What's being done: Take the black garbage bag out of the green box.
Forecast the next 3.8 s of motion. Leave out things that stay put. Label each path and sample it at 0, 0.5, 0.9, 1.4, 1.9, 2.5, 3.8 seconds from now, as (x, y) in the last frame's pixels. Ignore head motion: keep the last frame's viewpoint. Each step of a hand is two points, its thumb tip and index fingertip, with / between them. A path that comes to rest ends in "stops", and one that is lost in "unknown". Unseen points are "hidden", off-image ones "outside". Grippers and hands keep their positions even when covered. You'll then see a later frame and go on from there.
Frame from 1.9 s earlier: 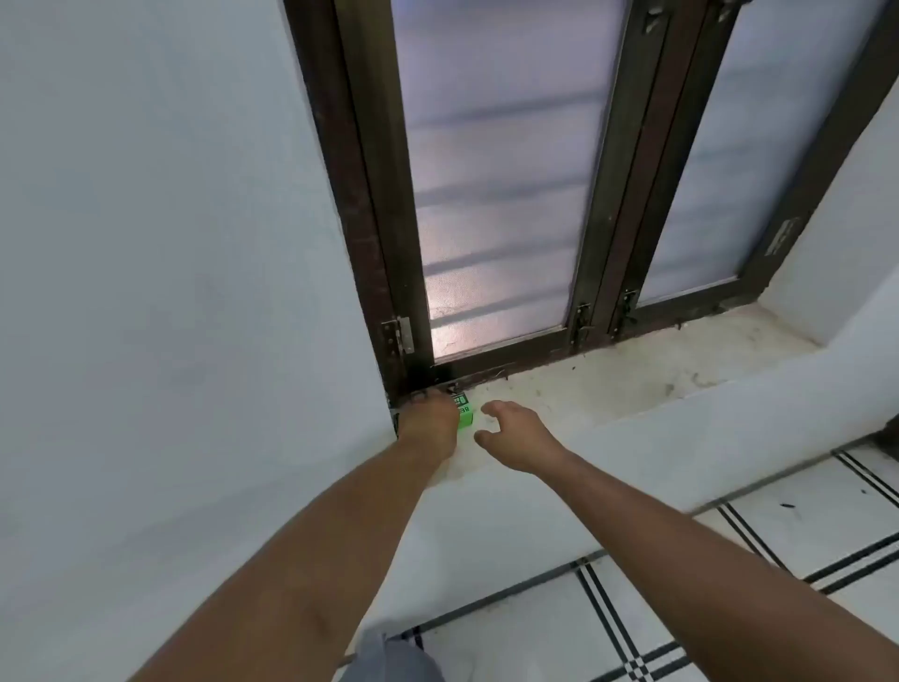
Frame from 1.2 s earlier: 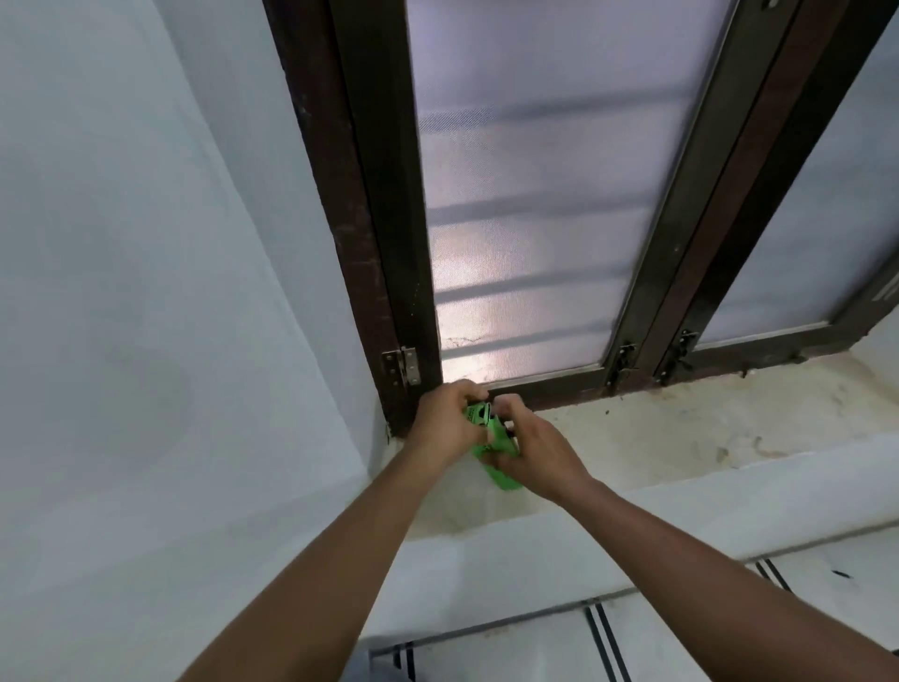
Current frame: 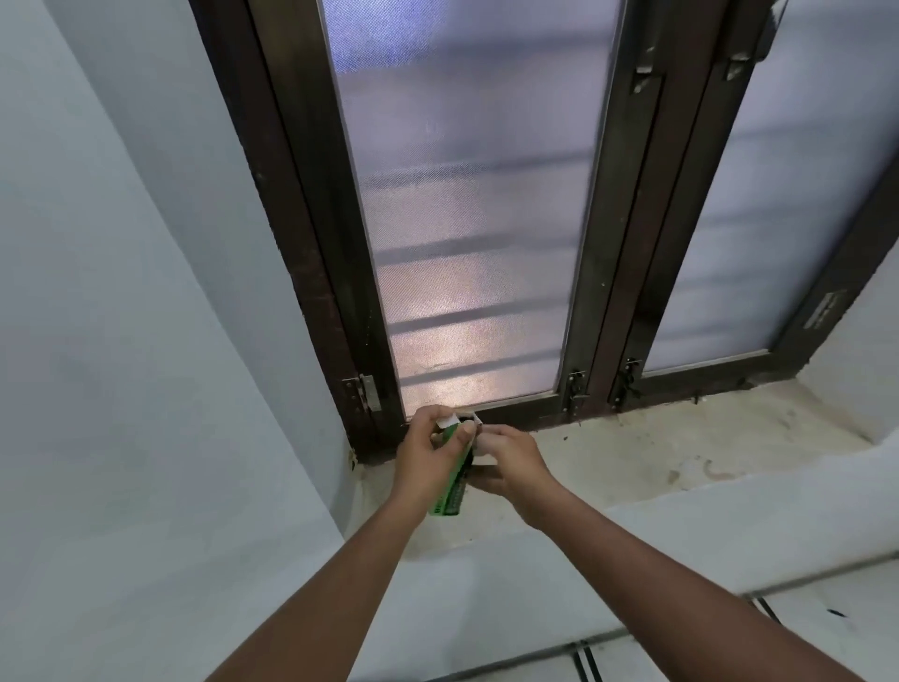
green cardboard box: (452, 467) (475, 440) (451, 444) (389, 496) stops
roll of black garbage bags: hidden hidden (512, 441) (494, 452) (478, 451) (463, 486) (445, 485)
left hand: (471, 424)/(456, 413) (487, 451)/(532, 432) (443, 459)/(463, 422) (482, 440)/(481, 428) (504, 479)/(490, 464) (481, 456)/(479, 450) (470, 475)/(468, 460)
right hand: (470, 447)/(464, 439) (514, 442)/(493, 450) (540, 433)/(540, 438) (511, 449)/(521, 423) (483, 450)/(482, 430) (518, 434)/(498, 422) (573, 469)/(539, 451)

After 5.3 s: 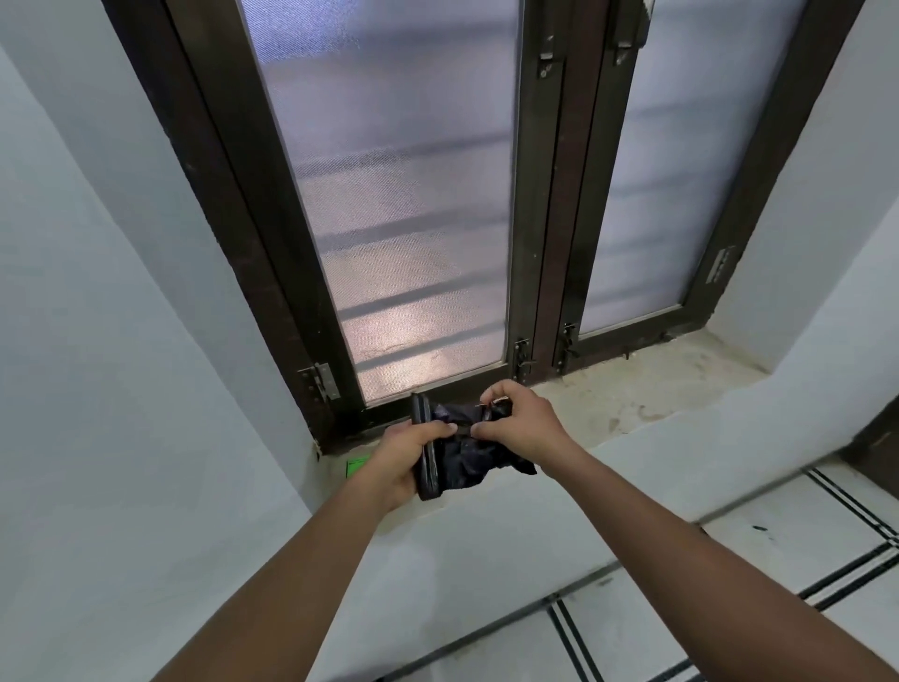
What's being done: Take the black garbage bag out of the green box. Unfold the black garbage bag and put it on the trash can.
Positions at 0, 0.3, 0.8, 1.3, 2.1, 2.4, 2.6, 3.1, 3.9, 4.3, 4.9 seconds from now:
roll of black garbage bags: (426, 446) (432, 454) (427, 433) (427, 429) (425, 403) (439, 388) (439, 387) (419, 413) (457, 422) (470, 422) (470, 395)
single black garbage bag: (486, 444) (487, 439) (503, 463) (483, 439) (497, 421) (502, 427) (499, 416) (485, 412) (510, 428) stops
left hand: (459, 437)/(455, 429) (465, 446)/(467, 438) (445, 414)/(446, 411) (434, 415)/(428, 404) (428, 394)/(431, 393) (450, 384)/(459, 379) (454, 373)/(457, 375) (430, 390)/(430, 394) (463, 405)/(459, 402) (468, 398)/(466, 400) (474, 394)/(474, 396)
right hand: (473, 429)/(483, 408) (486, 430)/(483, 423) (472, 453)/(476, 446) (471, 430)/(463, 424) (475, 405)/(473, 387) (485, 409)/(472, 417) (478, 394)/(473, 397) (508, 414)/(482, 397) (498, 412)/(493, 407) (494, 429)/(491, 412) (499, 423)/(490, 405)

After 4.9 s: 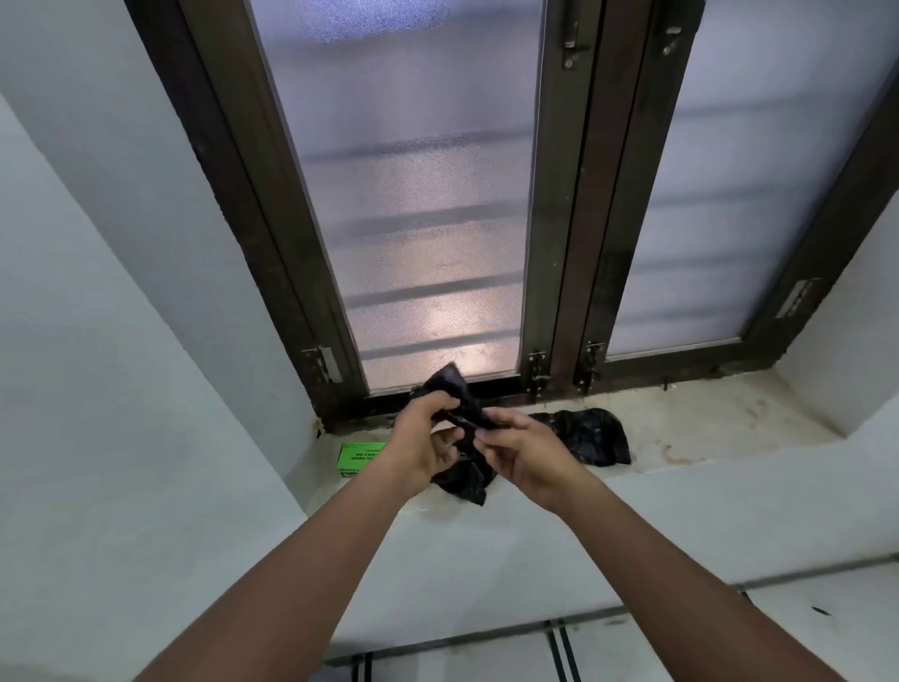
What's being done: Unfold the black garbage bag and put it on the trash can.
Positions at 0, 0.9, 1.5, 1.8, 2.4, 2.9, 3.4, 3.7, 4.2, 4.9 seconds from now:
green cardboard box: (364, 457) (364, 457) (364, 457) (364, 457) (364, 457) (356, 454) (403, 453) (399, 440) (385, 416) (421, 408)
roll of black garbage bags: (455, 402) (447, 400) (428, 370) (420, 358) (430, 389) (454, 416) (443, 391) (457, 402) (432, 369) (455, 384)
left hand: (458, 403)/(461, 404) (435, 411)/(433, 385) (412, 377)/(410, 354) (399, 346)/(402, 352) (407, 370)/(413, 386) (430, 474)/(423, 433) (405, 433)/(405, 417) (422, 451)/(414, 422) (359, 394)/(365, 397) (456, 420)/(440, 390)
right hand: (478, 437)/(475, 416) (473, 420)/(474, 393) (453, 387)/(453, 362) (444, 374)/(446, 353) (441, 400)/(443, 377) (469, 420)/(464, 406) (459, 394)/(455, 378) (471, 406)/(467, 391) (450, 375)/(450, 359) (476, 378)/(455, 366)

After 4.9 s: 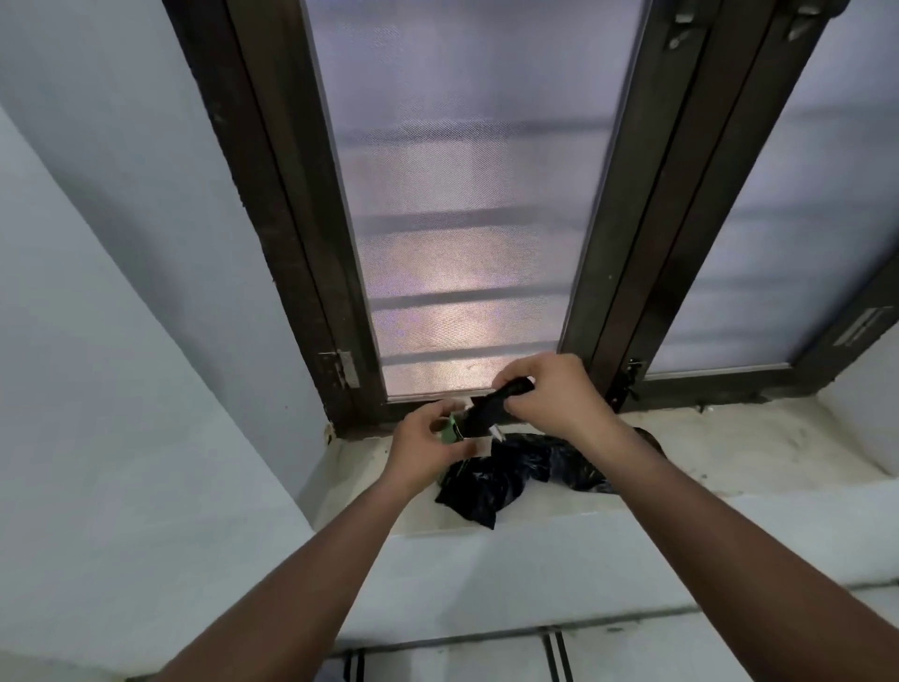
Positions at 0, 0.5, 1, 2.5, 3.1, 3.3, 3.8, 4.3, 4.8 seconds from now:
green cardboard box: (449, 427) (450, 425) (450, 433) (404, 451) (373, 456) stops
single black garbage bag: (548, 463) (548, 463) (548, 463) (548, 463) (558, 458) (560, 459) (488, 464) (521, 546) (490, 567)
left hand: (488, 442)/(468, 405) (465, 449)/(449, 417) (456, 446)/(445, 419) (364, 451)/(360, 447) (457, 488)/(435, 468) (449, 491)/(449, 490) (485, 460)/(461, 440) (522, 496)/(516, 498) (471, 660)/(466, 639)
right hand: (517, 400)/(492, 385) (477, 408)/(476, 401) (455, 406)/(449, 406) (428, 442)/(443, 434) (481, 478)/(458, 458) (490, 495)/(467, 459) (486, 458)/(469, 456) (514, 503)/(505, 487) (498, 596)/(533, 581)

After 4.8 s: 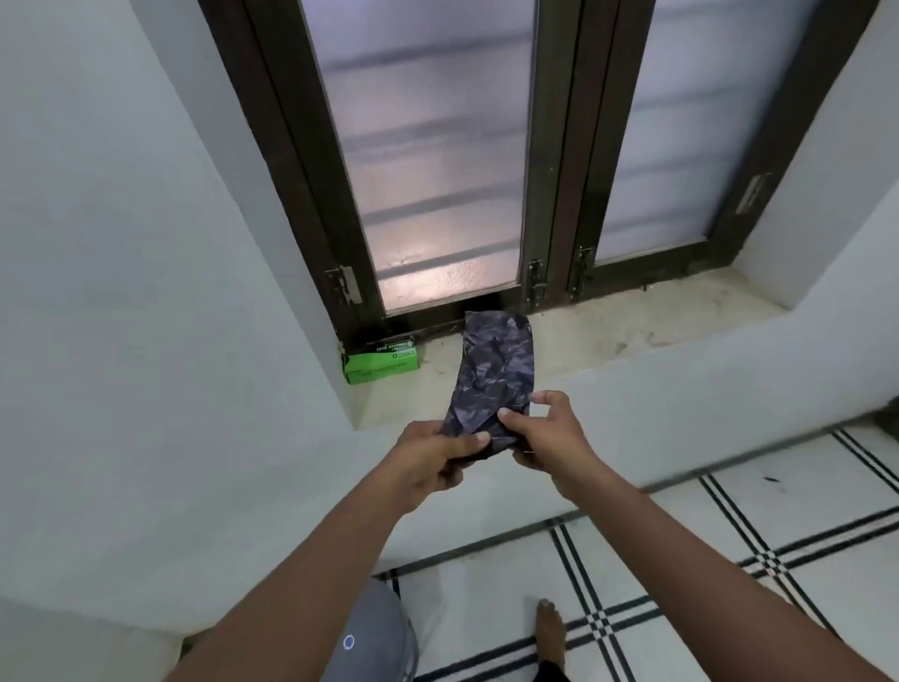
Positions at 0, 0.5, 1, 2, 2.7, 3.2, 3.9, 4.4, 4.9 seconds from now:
single black garbage bag: (493, 382) (487, 584) outside hidden outside hidden outside hidden outside
left hand: (490, 445)/(484, 443) (445, 484)/(467, 526) (495, 620)/(519, 610) outside outside outside outside outside outside
right hand: (503, 407)/(527, 399) (451, 538)/(453, 535) (566, 610)/(579, 614) outside outside outside outside outside outside

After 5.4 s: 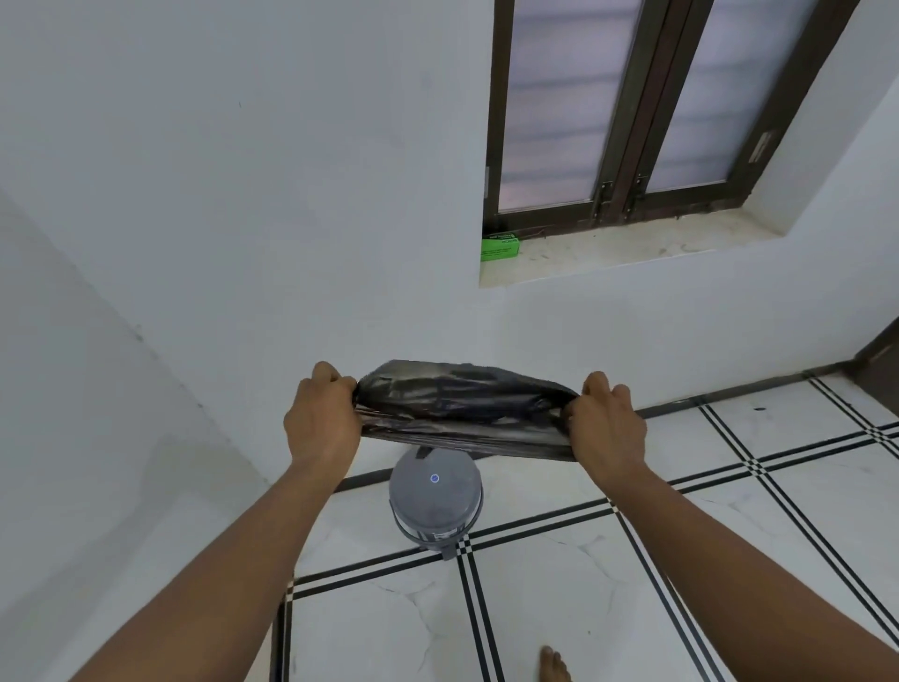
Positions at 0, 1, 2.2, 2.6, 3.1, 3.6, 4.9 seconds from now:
single black garbage bag: (466, 409) (477, 445) (462, 429) (455, 450) (462, 523) (449, 514) (396, 474)
left hand: (337, 409)/(346, 403) (389, 416)/(408, 391) (395, 425)/(374, 412) (380, 449)/(379, 435) (379, 530)/(385, 520) (371, 527)/(365, 520) (310, 521)/(299, 477)
right hand: (589, 424)/(579, 428) (556, 459)/(558, 428) (530, 446)/(535, 408) (528, 416)/(538, 413) (532, 506)/(534, 491) (537, 514)/(533, 500) (468, 475)/(478, 438)

